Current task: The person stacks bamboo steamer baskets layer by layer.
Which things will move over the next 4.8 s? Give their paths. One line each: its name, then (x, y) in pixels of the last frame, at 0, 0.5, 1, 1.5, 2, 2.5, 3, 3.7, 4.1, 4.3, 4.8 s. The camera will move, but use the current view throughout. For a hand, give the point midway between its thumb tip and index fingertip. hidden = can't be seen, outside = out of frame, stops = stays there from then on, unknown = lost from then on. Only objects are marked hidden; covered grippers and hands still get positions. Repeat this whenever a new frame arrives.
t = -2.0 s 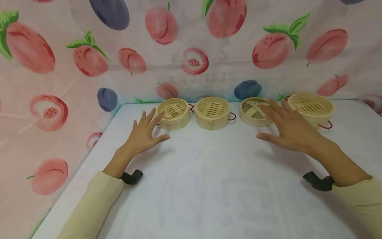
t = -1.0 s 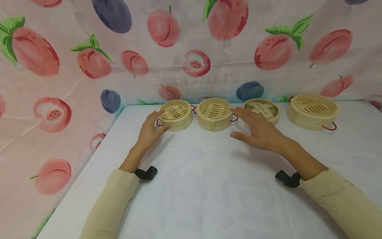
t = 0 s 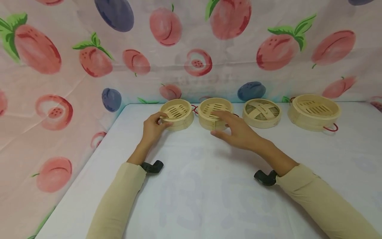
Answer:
bamboo steamer basket with red handles: (177, 114) (174, 116) (180, 117) (186, 122) (192, 128) (202, 139) (209, 145) (213, 154) stops
left hand: (171, 120) (167, 120) (168, 122) (171, 128) (177, 133) (185, 142) (192, 148) (196, 156) stops
right hand: (211, 123) (206, 121) (207, 119) (208, 121) (208, 127) (219, 140) (227, 149) (231, 158) (231, 161) stops

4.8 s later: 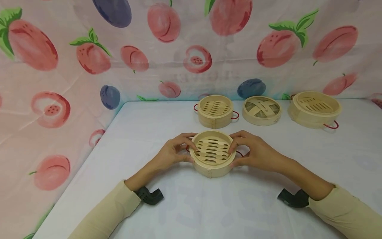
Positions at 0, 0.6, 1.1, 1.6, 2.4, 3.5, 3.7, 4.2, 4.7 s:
left hand: (196, 155) (196, 153) (196, 153) (195, 150) (194, 148) stops
right hand: (231, 160) (231, 156) (231, 156) (232, 143) (234, 111) (224, 116) stops

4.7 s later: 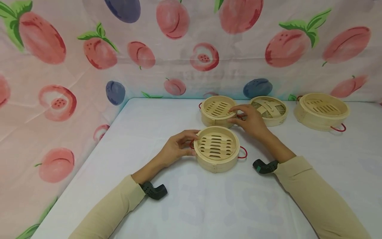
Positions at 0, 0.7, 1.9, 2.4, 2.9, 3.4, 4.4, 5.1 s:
bamboo steamer basket with red handles: (219, 112) (222, 112) (224, 110) (223, 116) (224, 119) (223, 121) (219, 129) (218, 131)
left hand: (199, 146) (199, 146) (199, 146) (198, 146) (198, 146) (198, 146) (197, 147) (192, 136)
right hand: (230, 116) (232, 117) (239, 117) (237, 121) (237, 123) (236, 125) (235, 133) (234, 136)

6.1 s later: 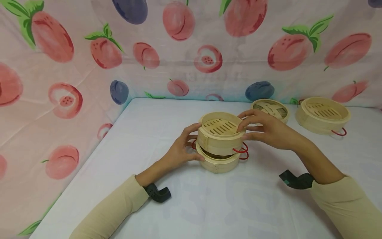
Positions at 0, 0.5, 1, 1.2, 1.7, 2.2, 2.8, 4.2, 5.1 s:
right hand: (243, 136) (242, 136) (242, 138) (242, 139) (242, 140) (242, 142) (243, 143) (237, 146) (231, 138)

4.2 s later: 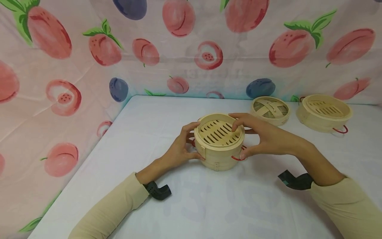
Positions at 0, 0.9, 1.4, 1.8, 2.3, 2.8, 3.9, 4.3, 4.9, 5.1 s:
right hand: (237, 143) (232, 135) (231, 138) (233, 138) (236, 135) stops

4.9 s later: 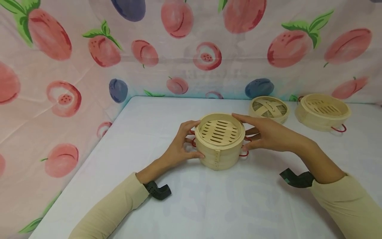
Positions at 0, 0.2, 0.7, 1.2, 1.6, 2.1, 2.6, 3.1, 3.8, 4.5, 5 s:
bamboo steamer basket with red handles: (323, 112) (323, 112) (323, 112) (323, 112) (323, 112) (323, 112) (323, 112) (323, 112) (323, 112) (323, 112) (328, 97)
right hand: (237, 133) (237, 133) (237, 132) (237, 134) (238, 134) (266, 111) (317, 96) (337, 107) (338, 114) (336, 113) (335, 98)

